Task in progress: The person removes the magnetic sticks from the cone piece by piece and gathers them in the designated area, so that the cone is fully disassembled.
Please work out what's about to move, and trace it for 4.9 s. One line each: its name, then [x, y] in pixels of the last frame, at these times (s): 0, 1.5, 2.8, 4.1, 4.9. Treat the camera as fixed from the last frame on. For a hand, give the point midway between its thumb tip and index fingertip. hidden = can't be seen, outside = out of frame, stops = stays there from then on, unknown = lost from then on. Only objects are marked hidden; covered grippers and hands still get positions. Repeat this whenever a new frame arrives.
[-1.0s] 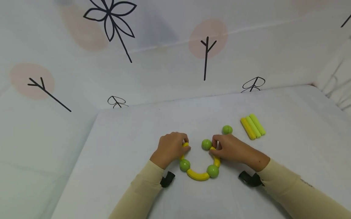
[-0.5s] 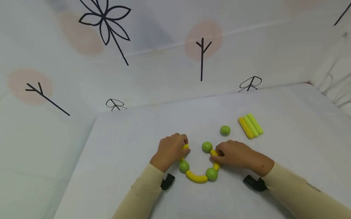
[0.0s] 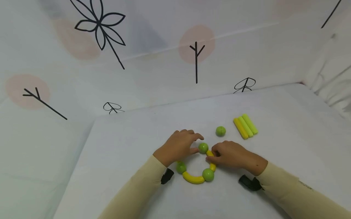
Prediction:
green magnetic ball: [203, 148] [198, 138] [206, 129] stops
green magnetic ball: [181, 168] [181, 168] [181, 168] [184, 161] [189, 160]
green magnetic ball: [208, 175] [208, 175] [208, 175] [201, 186] [190, 190]
curved yellow magnetic stick: hidden [179, 156] [179, 156] [195, 151] [202, 155]
curved yellow magnetic stick: [193, 179] [193, 179] [193, 179] [188, 179] [183, 178]
curved yellow magnetic stick: [212, 160] [213, 159] [212, 160] [214, 177] [207, 190]
left hand: [206, 146] [206, 140] [199, 129] [193, 162] [197, 161]

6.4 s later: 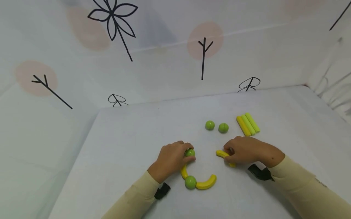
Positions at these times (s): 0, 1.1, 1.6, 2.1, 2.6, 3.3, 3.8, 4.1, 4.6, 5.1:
green magnetic ball: [190, 154] [194, 155] [198, 154] [201, 145] [214, 118] [217, 114] stops
green magnetic ball: [190, 182] [188, 183] [179, 170] [178, 169] [178, 169] [178, 169] [178, 169] [178, 169] [179, 169] [180, 160]
curved yellow magnetic stick: [184, 171] [184, 167] [185, 156] [186, 156] stops
curved yellow magnetic stick: [207, 184] [205, 188] [186, 185] [185, 184] [185, 184] [185, 184] [185, 184] [185, 184] [186, 182] [186, 178]
left hand: [199, 155] [188, 167] [190, 158] [191, 157] [191, 157] [191, 157] [191, 157] [192, 156] [185, 166] [187, 165]
right hand: [234, 161] [195, 157] [201, 157] [204, 149] [217, 120] [220, 115] [221, 116] [220, 113] [207, 135] [195, 147]

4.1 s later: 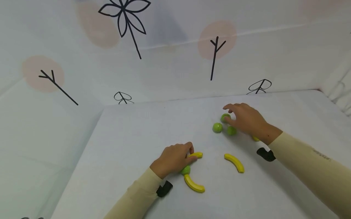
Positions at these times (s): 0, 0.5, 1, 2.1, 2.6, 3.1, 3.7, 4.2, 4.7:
green magnetic ball: [185, 170] [186, 171] [187, 162] [191, 153] stops
curved yellow magnetic stick: [193, 156] [193, 157] [194, 155] [204, 152] [205, 152] [206, 152] [220, 139] [233, 144] [240, 154]
curved yellow magnetic stick: [193, 186] [194, 185] [193, 181] [188, 170] stops
left hand: [199, 158] [193, 168] [195, 167] [200, 157] stops
right hand: [229, 115] [216, 137] [203, 149] [209, 155] [209, 154] [210, 155] [224, 142] [237, 146] [241, 155]

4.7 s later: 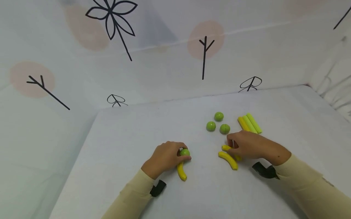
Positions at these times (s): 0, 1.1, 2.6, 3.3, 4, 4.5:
green magnetic ball: [185, 153] [184, 154] [196, 158] [197, 158] [207, 135] [225, 118]
left hand: [194, 156] [193, 155] [191, 164] stops
right hand: [233, 153] [229, 146] [200, 160] [201, 161] [213, 138] [231, 120]

